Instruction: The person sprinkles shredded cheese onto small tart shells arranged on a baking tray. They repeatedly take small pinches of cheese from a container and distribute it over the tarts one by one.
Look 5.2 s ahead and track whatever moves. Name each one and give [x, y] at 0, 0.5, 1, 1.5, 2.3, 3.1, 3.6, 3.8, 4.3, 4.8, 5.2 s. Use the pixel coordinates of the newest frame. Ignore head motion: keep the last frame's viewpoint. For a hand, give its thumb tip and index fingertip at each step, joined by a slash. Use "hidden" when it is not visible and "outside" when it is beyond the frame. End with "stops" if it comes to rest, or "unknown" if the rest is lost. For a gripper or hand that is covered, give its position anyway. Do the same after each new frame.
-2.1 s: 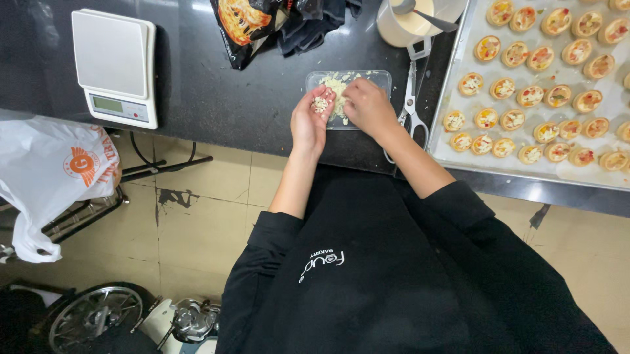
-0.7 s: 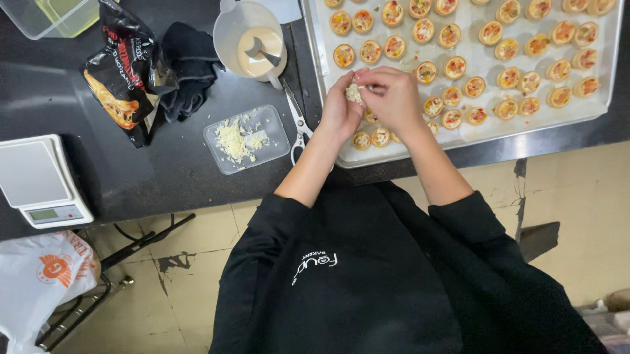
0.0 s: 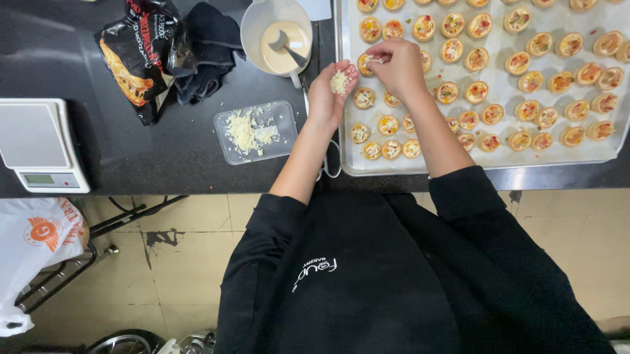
handful of shredded cheese: [339, 83] [338, 79] [336, 80] [337, 83] [375, 75] [374, 66] [359, 64] [360, 64] [359, 61] [364, 54] [374, 45]
left hand: [332, 61]/[348, 60] [332, 58]/[348, 58] [330, 61]/[346, 61] [330, 64]/[347, 63] [372, 56]/[391, 52] [370, 44]/[389, 42] [353, 44]/[373, 40] [353, 44]/[373, 40] [353, 40]/[372, 36] [357, 34]/[375, 28] [371, 21]/[389, 16]
right hand: [367, 61]/[367, 51] [374, 59]/[372, 53] [406, 59]/[402, 55] [409, 58]/[399, 53] [385, 75]/[383, 67] [402, 33]/[402, 27] [394, 16]/[396, 9] [396, 19]/[402, 15] [396, 26]/[401, 6] [383, 47]/[382, 36] [384, 39]/[383, 31]

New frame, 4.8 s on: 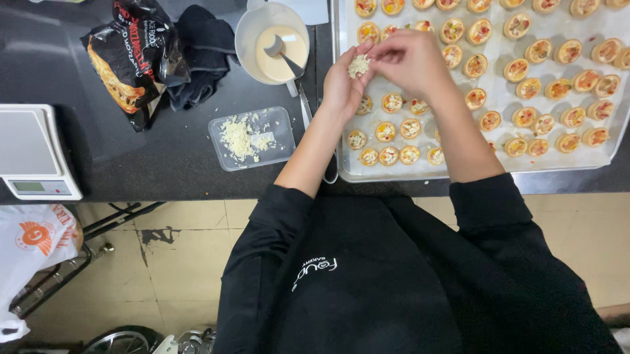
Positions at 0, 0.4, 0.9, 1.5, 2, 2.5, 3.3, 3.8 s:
handful of shredded cheese: [358, 65] [368, 57] [363, 52] [359, 52] [352, 54] [350, 52] [341, 54] [342, 54]
left hand: [351, 45]/[370, 38] [365, 32]/[384, 27] [356, 31]/[374, 26] [351, 30]/[371, 25] [339, 32]/[358, 21] [338, 31]/[359, 22] [329, 31]/[351, 22] [330, 30]/[351, 22]
right hand: [377, 60]/[377, 49] [378, 52]/[378, 44] [399, 26]/[398, 17] [409, 20]/[401, 17] [351, 59]/[347, 37] [351, 51]/[348, 41] [366, 30]/[366, 24] [373, 27]/[371, 21]

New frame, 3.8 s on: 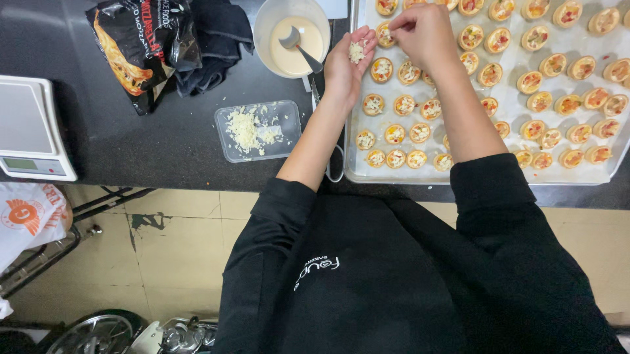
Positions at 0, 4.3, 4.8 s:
handful of shredded cheese: [356, 52] [371, 29] [382, 30]
left hand: [346, 26]/[369, 21] [361, 5]/outside [377, 2]/outside
right hand: [391, 27]/[389, 21] [395, 18]/[394, 6] [394, 23]/[389, 16]

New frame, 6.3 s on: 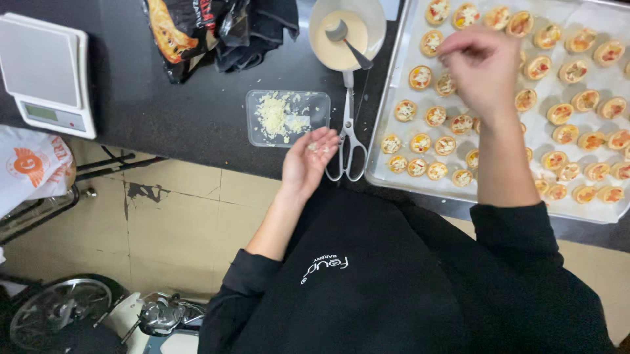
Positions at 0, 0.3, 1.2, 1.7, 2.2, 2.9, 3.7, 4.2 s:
handful of shredded cheese: hidden hidden [276, 131] [283, 135] [293, 138] [393, 138] [391, 117] [387, 120]
left hand: [307, 133]/[325, 130] [240, 147]/[253, 137] [234, 143]/[249, 136] [240, 139]/[256, 133] [292, 122]/[308, 122] [393, 119]/[410, 123] [391, 98]/[411, 98] [386, 102]/[405, 103]
right hand: [446, 55]/[439, 55] [304, 130]/[301, 119] [272, 144]/[278, 123] [276, 136]/[273, 130] [288, 156]/[287, 148] [397, 150]/[399, 143] [448, 87]/[450, 82] [449, 90]/[454, 86]

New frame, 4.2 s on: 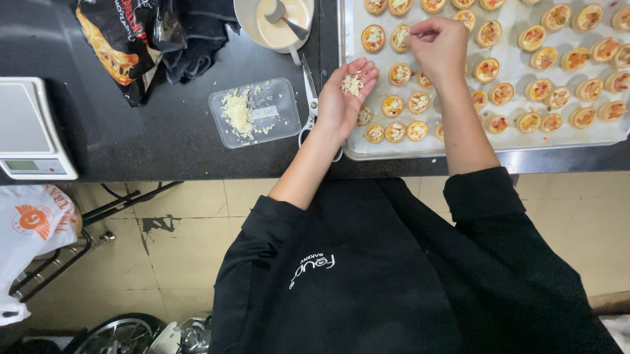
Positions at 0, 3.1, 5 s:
handful of shredded cheese: [351, 85] [381, 61] hidden
left hand: [345, 66]/[365, 62] [376, 41]/[399, 34] [357, 49]/[383, 40]
right hand: [407, 36]/[411, 31] outside unknown

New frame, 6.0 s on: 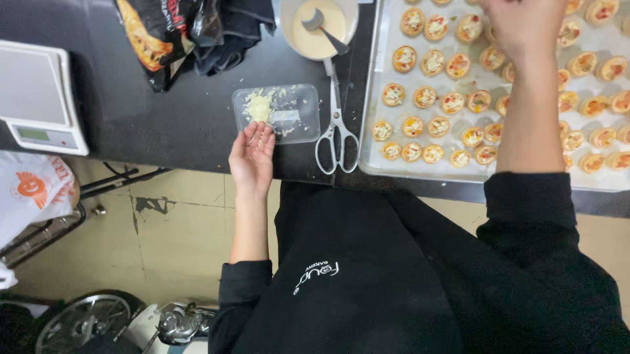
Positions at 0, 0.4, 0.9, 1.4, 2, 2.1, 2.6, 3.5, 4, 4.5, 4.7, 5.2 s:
handful of shredded cheese: hidden hidden [247, 116] [253, 121] [340, 117] [365, 111] [412, 102] [393, 104] [393, 104] [401, 100] [413, 101] [426, 107]
left hand: [240, 133]/[255, 124] [222, 122]/[236, 112] [222, 115]/[236, 105] [248, 99]/[261, 92] [340, 95]/[357, 94] [364, 90]/[381, 89] [415, 81]/[433, 83] [393, 84]/[411, 83] [393, 85]/[411, 84] [401, 80]/[420, 79] [414, 80]/[435, 78] [422, 88]/[444, 86]
right hand: [479, 10]/[485, 6] [280, 130]/[275, 108] [256, 120]/[250, 113] [254, 132]/[243, 117] [342, 129]/[342, 120] [369, 123]/[369, 111] [453, 92]/[457, 83] [465, 71]/[465, 63] [468, 65]/[471, 58] [461, 73]/[465, 67] [425, 115]/[432, 99] [442, 113]/[444, 105]

